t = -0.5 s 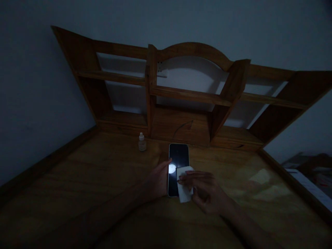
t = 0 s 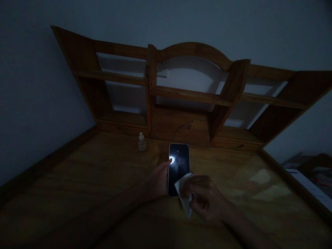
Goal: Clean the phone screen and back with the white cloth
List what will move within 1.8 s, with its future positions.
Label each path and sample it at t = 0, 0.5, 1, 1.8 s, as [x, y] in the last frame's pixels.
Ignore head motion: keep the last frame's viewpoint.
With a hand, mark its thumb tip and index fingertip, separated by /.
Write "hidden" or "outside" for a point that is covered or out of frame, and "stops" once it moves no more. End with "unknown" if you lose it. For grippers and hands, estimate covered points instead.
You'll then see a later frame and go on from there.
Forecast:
white smartphone with black screen: [179, 171] [180, 173] [183, 183] [184, 183]
white cloth: [185, 192] [189, 186] [196, 174] [200, 172]
right hand: [188, 200]/[185, 201] [196, 195]/[189, 195] [204, 182]/[198, 180] [207, 178]/[200, 175]

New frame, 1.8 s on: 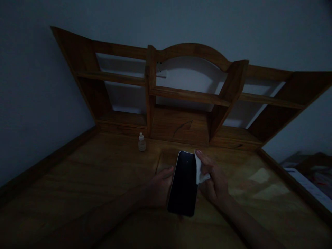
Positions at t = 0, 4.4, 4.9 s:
white cloth: [200, 171] [185, 164] [179, 170]
right hand: [207, 177]/[200, 175] [180, 181]/[177, 160] [179, 187]/[172, 167]

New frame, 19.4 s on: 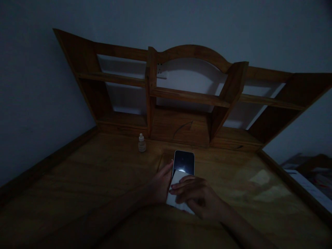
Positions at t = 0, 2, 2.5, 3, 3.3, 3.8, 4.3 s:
white smartphone with black screen: [182, 176] hidden hidden hidden [178, 173] [175, 168] [163, 174]
white cloth: [181, 192] [178, 185] [184, 169] [174, 193] [182, 196] [199, 168] [196, 169]
right hand: [188, 201]/[177, 207] [182, 195]/[170, 187] [187, 179]/[177, 168] [177, 201]/[168, 203] [184, 198]/[180, 203] [200, 163]/[199, 163] [196, 165]/[196, 164]

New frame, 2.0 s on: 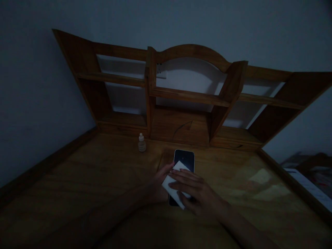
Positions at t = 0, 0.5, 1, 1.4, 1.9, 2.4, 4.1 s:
white smartphone with black screen: hidden hidden hidden [178, 172] [175, 168] [163, 173] hidden
white cloth: [178, 184] [184, 168] [174, 192] [182, 195] [198, 167] [196, 169] [201, 159]
right hand: [182, 194]/[170, 186] [187, 178]/[177, 168] [177, 200]/[168, 202] [184, 197]/[180, 202] [199, 162]/[199, 162] [196, 164]/[196, 163] [201, 159]/[201, 154]

